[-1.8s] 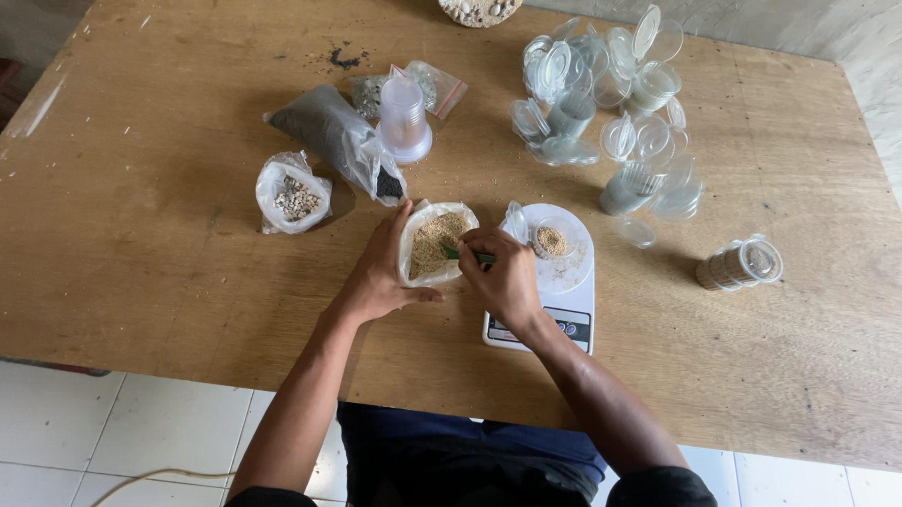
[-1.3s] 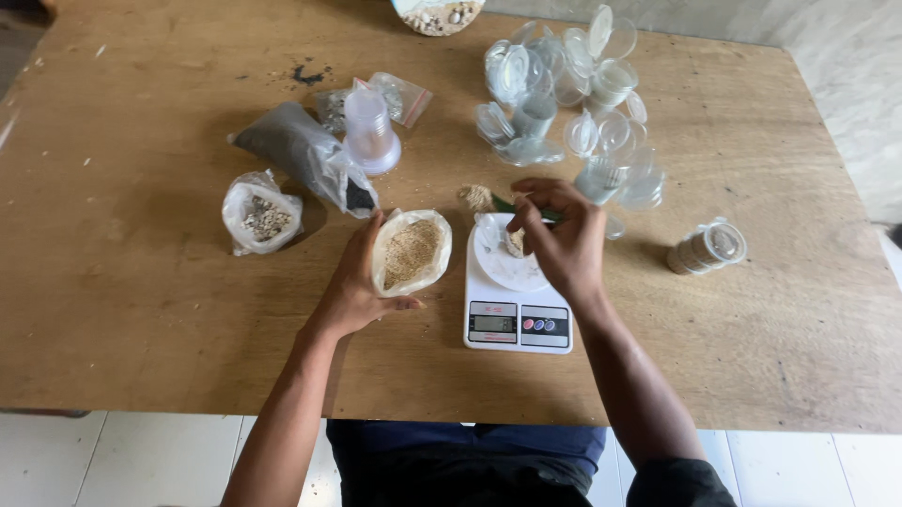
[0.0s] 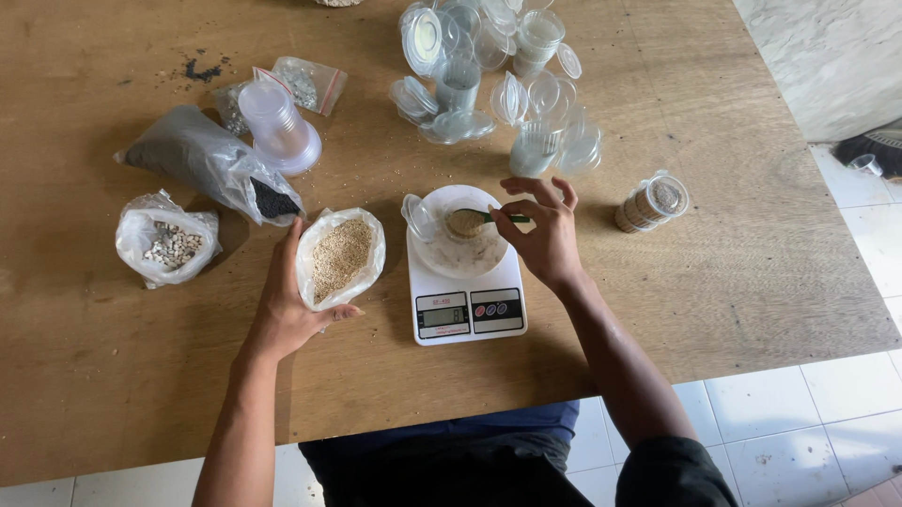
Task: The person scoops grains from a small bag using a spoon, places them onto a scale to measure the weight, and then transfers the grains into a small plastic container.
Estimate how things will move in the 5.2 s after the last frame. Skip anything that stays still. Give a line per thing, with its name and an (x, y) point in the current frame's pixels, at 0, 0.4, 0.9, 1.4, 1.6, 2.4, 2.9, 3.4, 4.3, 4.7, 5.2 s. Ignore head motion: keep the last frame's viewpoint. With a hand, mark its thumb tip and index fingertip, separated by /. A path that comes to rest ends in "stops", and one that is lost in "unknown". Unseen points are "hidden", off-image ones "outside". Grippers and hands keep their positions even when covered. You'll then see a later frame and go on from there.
green plastic spoon: (485, 217) (487, 212) (501, 202) (485, 206) (441, 210) (323, 252) (328, 263) (341, 262) (341, 264) (340, 263) (341, 246)
small plastic bag of tan grains: (340, 258) (340, 258) (340, 258) (337, 259) (336, 260) (318, 268) stops
left hand: (360, 315)/(293, 217) (360, 316)/(293, 217) (358, 316)/(292, 219) (357, 316)/(290, 219) (355, 316)/(284, 221) (354, 316)/(262, 218) (352, 317)/(265, 220) (350, 318)/(265, 223) (346, 311)/(264, 223) (348, 308)/(266, 219) (350, 307)/(267, 216)
right hand: (496, 212)/(501, 218) (498, 210)/(506, 214) (510, 207)/(518, 209) (497, 210)/(505, 212) (455, 215)/(465, 217) (332, 258)/(339, 264) (333, 257)/(344, 262) (348, 257)/(356, 259) (351, 258)/(359, 263) (347, 255)/(353, 263) (354, 232)/(351, 244)

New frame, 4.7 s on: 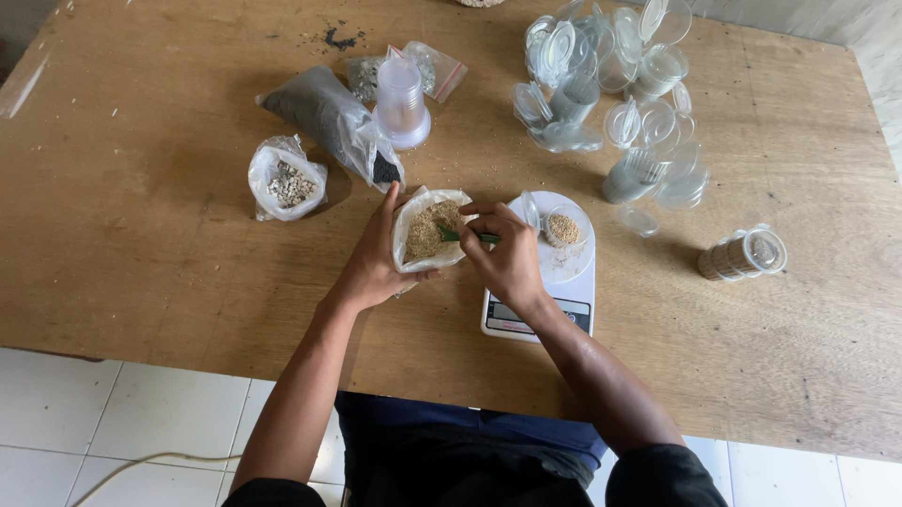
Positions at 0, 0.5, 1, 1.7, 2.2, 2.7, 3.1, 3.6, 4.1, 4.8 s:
green plastic spoon: (452, 234) (467, 216) (518, 191) (606, 214) (592, 230) (585, 234) (589, 228) (599, 220) (613, 219) (453, 234)
right hand: (461, 227)/(463, 236) (484, 206)/(476, 217) (540, 179)/(525, 196) (629, 211)/(618, 217) (606, 223)/(606, 230) (598, 231)/(600, 238) (603, 228)/(606, 233) (611, 227)/(618, 231) (633, 226)/(637, 233) (466, 240)/(467, 245)

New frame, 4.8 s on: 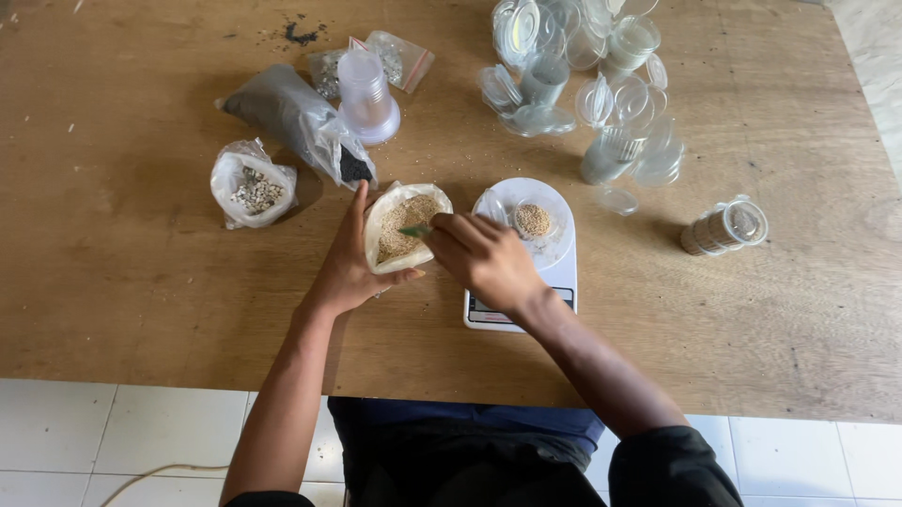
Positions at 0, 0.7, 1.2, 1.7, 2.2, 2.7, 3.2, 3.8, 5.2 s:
green plastic spoon: (417, 231) (408, 237) (413, 237) (417, 234) (416, 235) (423, 236) (476, 208) (569, 209) (569, 200)
right hand: (431, 236)/(433, 241) (420, 231)/(431, 240) (431, 228)/(440, 244) (435, 224)/(443, 239) (432, 223)/(442, 240) (440, 224)/(451, 247) (508, 195)/(518, 229) (598, 201)/(594, 221) (586, 198)/(597, 213)

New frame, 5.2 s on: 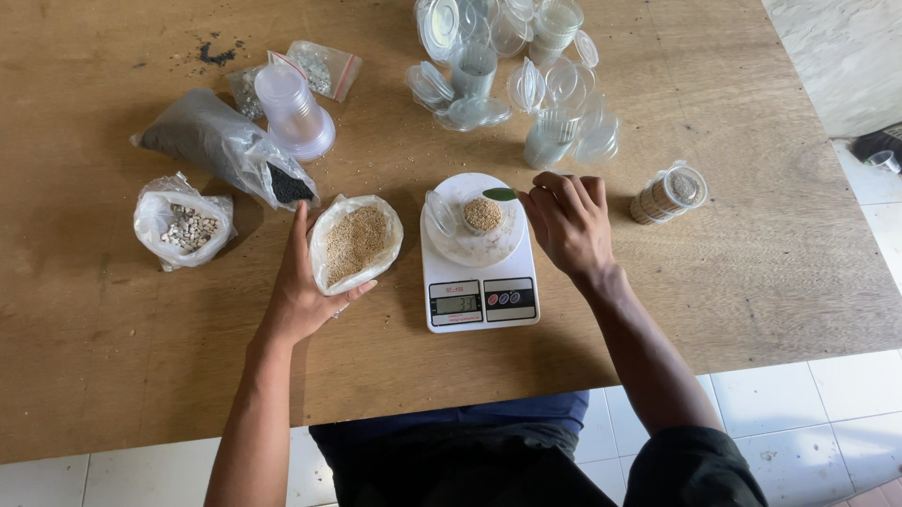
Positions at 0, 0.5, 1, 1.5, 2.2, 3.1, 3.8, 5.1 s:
green plastic spoon: (506, 194) (499, 204) (500, 205) (506, 216) (362, 255) (360, 251) (361, 254) (381, 220)
left hand: (370, 291)/(298, 205) (370, 293)/(299, 205) (369, 292)/(298, 203) (369, 293)/(298, 206) (386, 301)/(318, 201) (370, 304)/(312, 213) (369, 311)/(311, 217) (369, 314)/(311, 216)
right hand: (522, 190)/(534, 204) (515, 196)/(528, 205) (516, 199)/(527, 208) (525, 210)/(536, 217) (386, 252)/(391, 261) (369, 248)/(384, 255) (378, 244)/(388, 256) (403, 203)/(412, 231)

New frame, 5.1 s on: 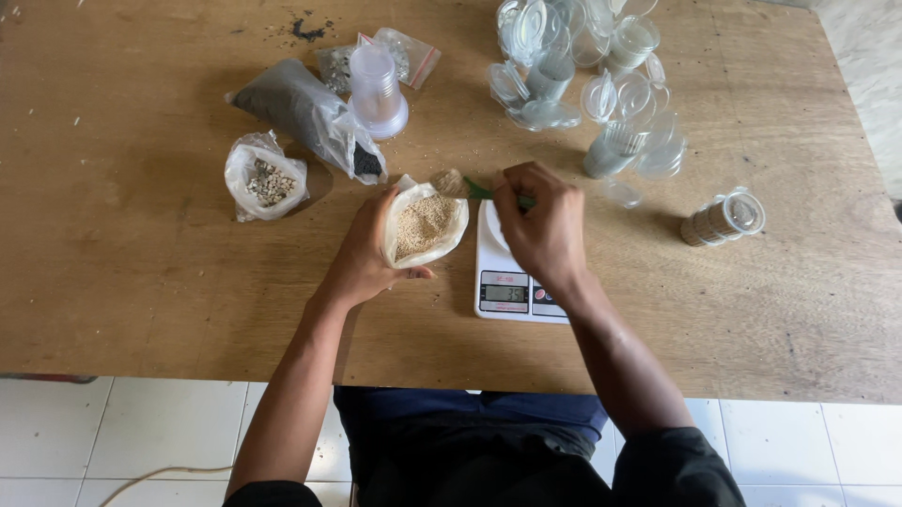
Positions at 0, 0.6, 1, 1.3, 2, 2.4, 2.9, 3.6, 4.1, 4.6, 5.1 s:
green plastic spoon: (475, 190) (578, 188) (573, 211) (576, 211) (580, 202) (576, 197) (576, 192) (581, 201) (575, 196) (586, 200) (596, 192)
right hand: (500, 176)/(501, 204) (602, 179)/(593, 202) (597, 201)/(596, 218) (596, 200)/(598, 215) (594, 192)/(603, 204) (593, 189)/(603, 203) (594, 186)/(606, 202) (599, 191)/(609, 204) (594, 187)/(602, 201) (603, 189)/(616, 198) (616, 185)/(621, 201)

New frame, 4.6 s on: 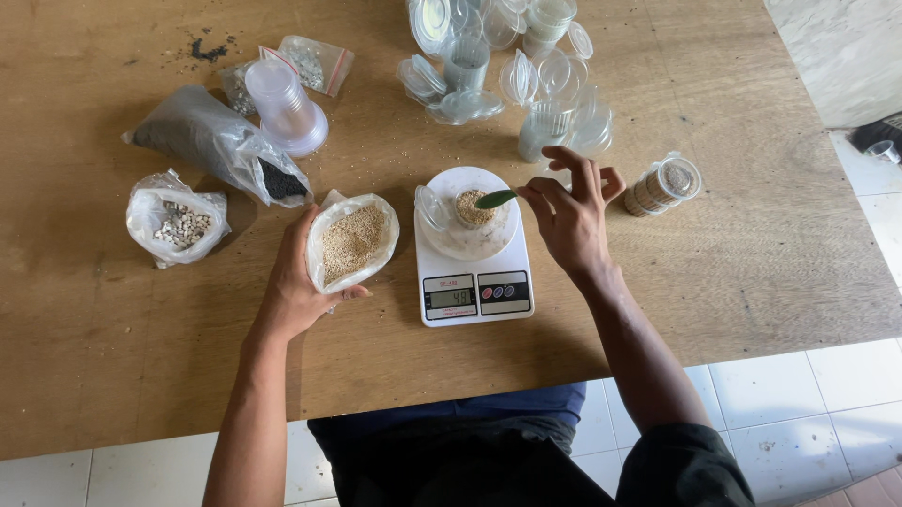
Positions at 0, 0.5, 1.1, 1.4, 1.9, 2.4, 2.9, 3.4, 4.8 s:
green plastic spoon: (502, 197) (506, 189) (353, 246) (348, 227) (352, 236) (354, 237) (355, 250) (358, 256) (496, 206)
small plastic bag of tan grains: (352, 241) (351, 240) (343, 241) (337, 246) (331, 248) (334, 248) (335, 248) (337, 247) (348, 243)
right hand: (516, 183)/(531, 190) (525, 179)/(533, 194) (368, 241)/(378, 250) (361, 237)/(363, 243) (360, 236)/(376, 243) (365, 231)/(378, 241) (371, 237)/(384, 251) (380, 240)/(392, 258) (525, 194)/(525, 207)

